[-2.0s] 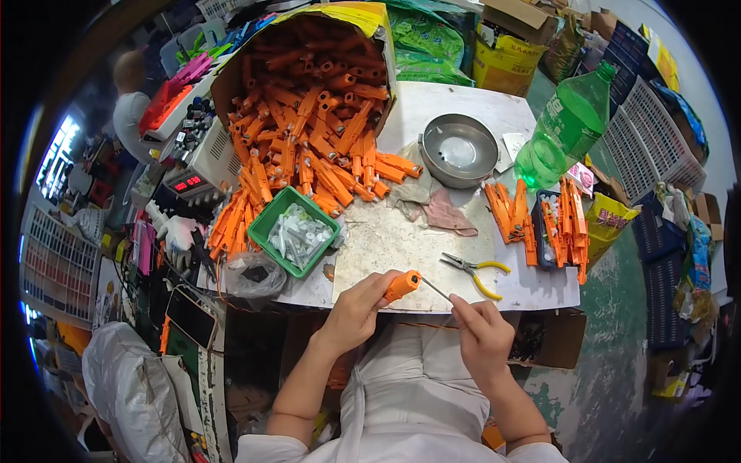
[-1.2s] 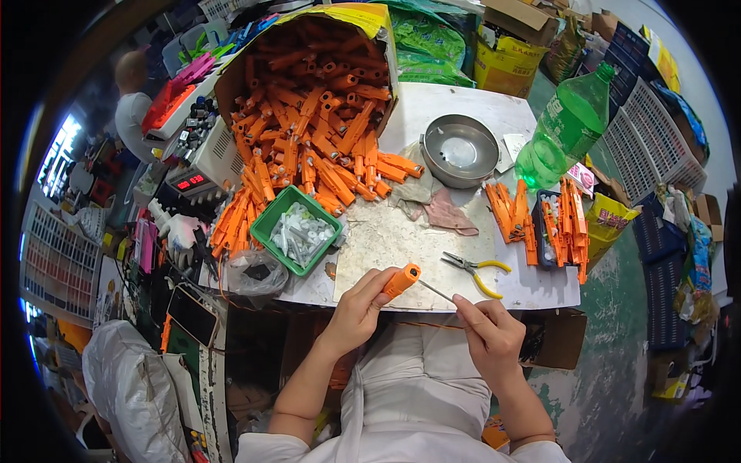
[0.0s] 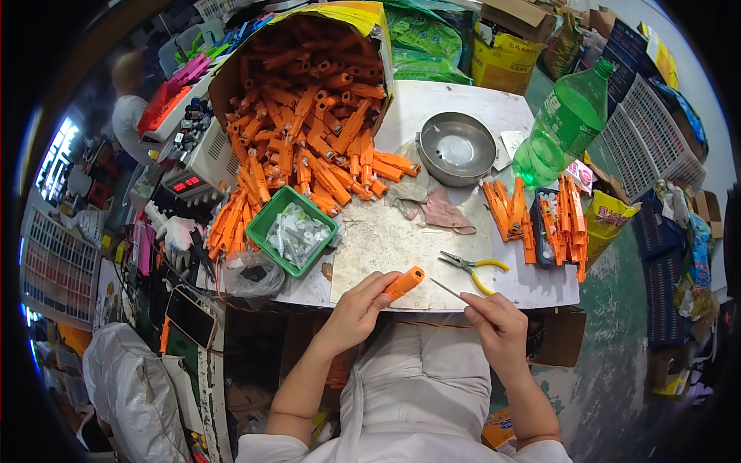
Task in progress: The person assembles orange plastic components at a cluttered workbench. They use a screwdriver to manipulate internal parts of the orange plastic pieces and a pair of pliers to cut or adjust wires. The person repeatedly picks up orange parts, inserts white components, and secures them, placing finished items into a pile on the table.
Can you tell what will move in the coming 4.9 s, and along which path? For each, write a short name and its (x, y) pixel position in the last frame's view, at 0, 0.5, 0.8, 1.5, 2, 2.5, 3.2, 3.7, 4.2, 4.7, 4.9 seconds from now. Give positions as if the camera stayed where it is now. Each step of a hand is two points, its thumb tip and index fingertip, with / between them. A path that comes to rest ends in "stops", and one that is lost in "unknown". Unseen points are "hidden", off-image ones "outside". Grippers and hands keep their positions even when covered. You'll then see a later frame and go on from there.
orange plastic casing body: (401, 286) (403, 290) (403, 292) (402, 294) (403, 303) (402, 309) (403, 312) (403, 316) (403, 294) (409, 291) (405, 284)
screwdriver with clear and blue handle: (462, 299) (456, 304) (451, 308) (444, 313) (449, 317) (449, 314) (447, 320) (444, 324) (448, 327) (447, 323) (441, 311)
left hand: (391, 296)/(400, 275) (392, 301)/(402, 279) (391, 303)/(402, 279) (405, 304)/(406, 276) (409, 316)/(411, 283) (406, 317)/(406, 292) (409, 322)/(412, 307) (410, 325)/(414, 311) (408, 298)/(409, 280) (415, 299)/(414, 280) (412, 290)/(411, 270)
right hand: (465, 312)/(464, 294) (465, 317)/(460, 301) (454, 321)/(452, 304) (451, 324)/(446, 310) (452, 326)/(444, 316) (457, 327)/(454, 316) (454, 329)/(447, 315) (463, 335)/(449, 323) (454, 337)/(448, 325) (451, 332)/(440, 325) (456, 325)/(444, 313)

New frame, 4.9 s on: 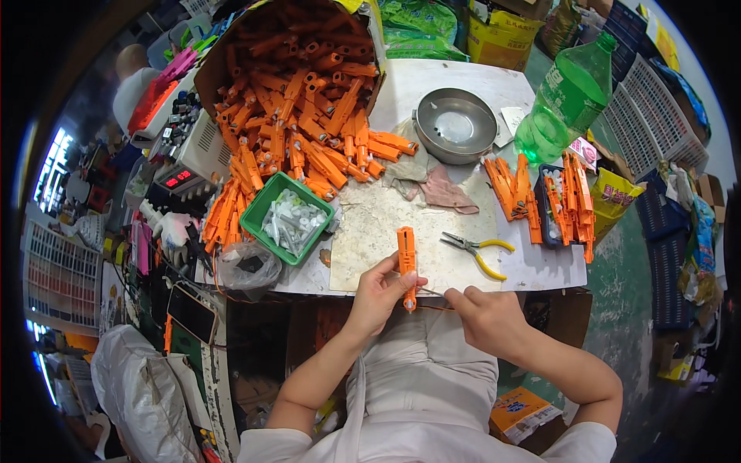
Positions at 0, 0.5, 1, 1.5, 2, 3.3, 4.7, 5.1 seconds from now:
orange plastic casing body: (408, 267) (401, 262) (391, 263) (357, 250) (375, 245) (399, 253) (397, 256) (392, 260)
orange plastic casing cover: hidden hidden hidden hidden (374, 239) (408, 200) stops
screwdriver with clear and blue handle: (446, 295) (447, 301) (433, 298) (457, 212) (452, 229) stops
left hand: (414, 274)/(413, 253) (406, 270)/(408, 249) (395, 270)/(395, 251) (354, 255)/(350, 234) (375, 251)/(368, 228) (361, 264)/(359, 239) (387, 269)/(384, 260) (385, 273)/(383, 263)
right hand: (461, 310)/(449, 297) (454, 310)/(445, 301) (459, 322)/(442, 298) (413, 253)/(413, 232) (393, 265)/(397, 238) (419, 280)/(414, 272) (419, 244)/(415, 240) (388, 246)/(393, 242)

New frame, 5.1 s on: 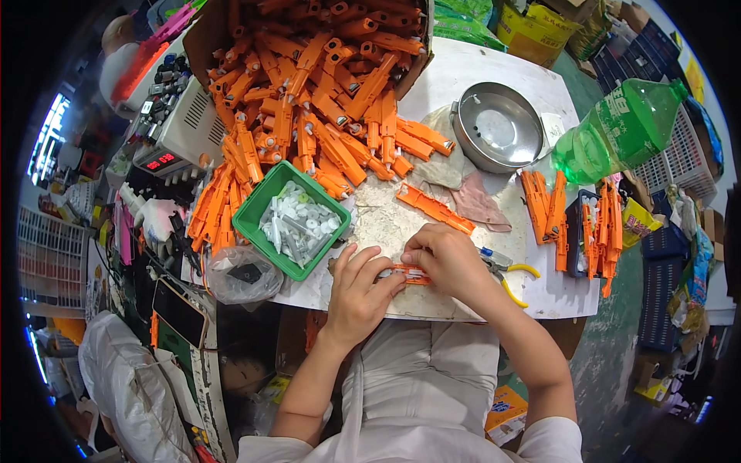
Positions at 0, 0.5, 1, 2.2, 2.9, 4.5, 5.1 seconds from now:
left hand: (400, 288)/(400, 278) (401, 287)/(401, 276) (402, 285)/(400, 274) (411, 303)/(407, 288) (411, 298)/(413, 278) (409, 291)/(414, 274) (409, 290)/(414, 275)
right hand: (406, 258)/(411, 252) (407, 261)/(413, 256) (405, 263)/(410, 259) (430, 289)/(432, 263) (458, 283)/(461, 271) (462, 279)/(462, 270) (461, 277)/(464, 268)

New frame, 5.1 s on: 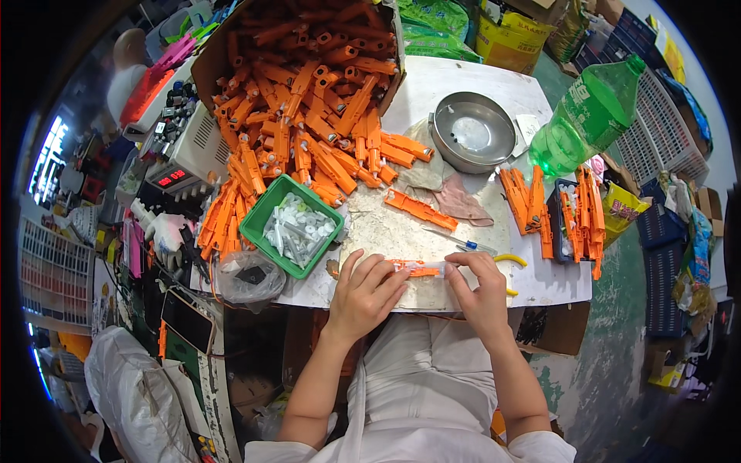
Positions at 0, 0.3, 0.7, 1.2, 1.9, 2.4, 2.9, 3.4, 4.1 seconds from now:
orange plastic casing body: (413, 270) (413, 270) (416, 270) (410, 269) (403, 290) stops
long white plastic insert: (427, 265) (428, 265) (424, 244) stops
left hand: (402, 287)/(405, 272) (402, 287)/(405, 271) (401, 286)/(401, 266) (391, 285)/(388, 252) (372, 300)/(368, 283) (377, 298)/(374, 283) (384, 291)/(385, 277) (387, 288)/(386, 278) (525, 288)/(532, 286)
right hand: (448, 270)/(451, 262) (454, 269)/(456, 260) (446, 246)/(448, 237) (426, 284)/(429, 260) (419, 302)/(422, 279) (420, 301)/(422, 278) (398, 299)/(401, 276) (395, 299)/(403, 279) (559, 302)/(556, 305)

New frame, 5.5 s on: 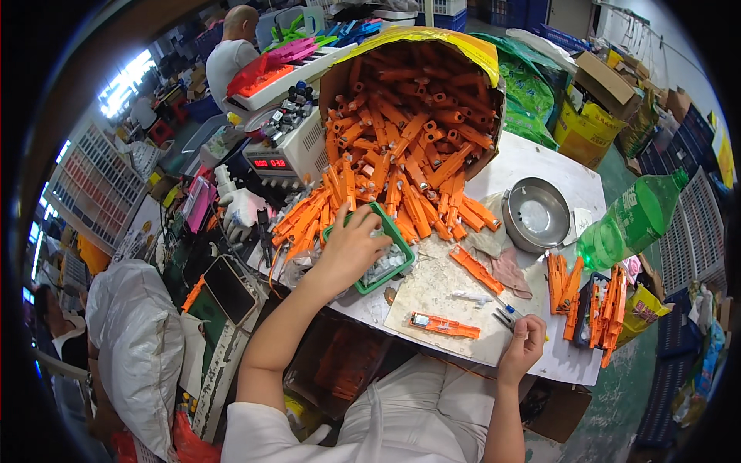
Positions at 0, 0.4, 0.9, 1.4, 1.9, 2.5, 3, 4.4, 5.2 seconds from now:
small white plastic cap: hidden hidden hidden hidden (452, 344) (462, 353) (462, 356) (449, 349) (424, 322)
left hand: (379, 253)/(379, 245) (378, 247)/(379, 242) (377, 238)/(374, 237) (376, 243)/(374, 236) (445, 344)/(449, 342) (454, 354)/(459, 354) (453, 362)/(462, 360) (447, 359)/(442, 357) (427, 348)/(431, 330)
right hand: (520, 320)/(518, 326) (522, 319)/(520, 326) (521, 319)/(518, 325) (517, 318)/(516, 324) (486, 342)/(484, 343) (474, 348)/(480, 348) (468, 349)/(468, 348) (453, 352)/(460, 346) (438, 323)/(441, 318)

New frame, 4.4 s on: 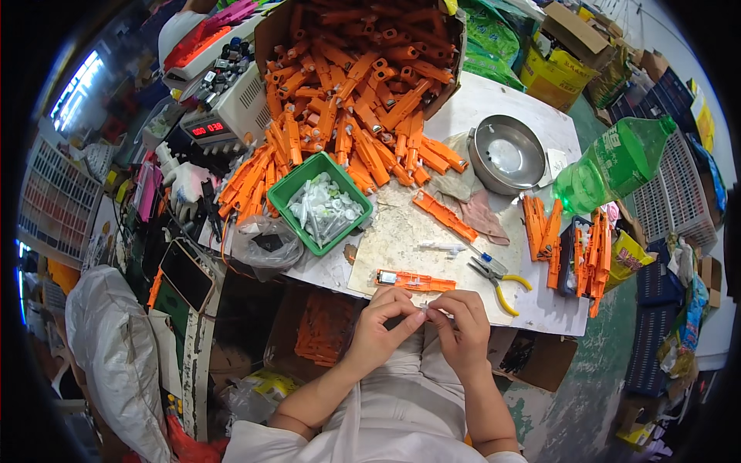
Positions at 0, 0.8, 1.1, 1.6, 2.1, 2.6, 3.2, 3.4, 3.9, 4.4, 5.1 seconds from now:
orange plastic casing body: (417, 281) (402, 282) (402, 281) (418, 281) (419, 282) stops
long white plastic insert: (441, 247) (441, 247) (441, 247) (451, 259) (435, 284) (430, 282) stops
small white plastic cap: (424, 308) (393, 280) (393, 279) (393, 278) hidden hidden hidden hidden hidden hidden hidden
left hand: (423, 319)/(418, 317) (400, 308)/(401, 288) (399, 308)/(401, 288) (400, 311)/(405, 286) (410, 310)/(414, 285) stops
right hand: (429, 311)/(435, 304) (409, 279)/(411, 274) (412, 274)/(413, 266) (457, 272)/(461, 261) (455, 292)/(460, 286) (447, 288)/(455, 280) (448, 301)/(452, 283) stops

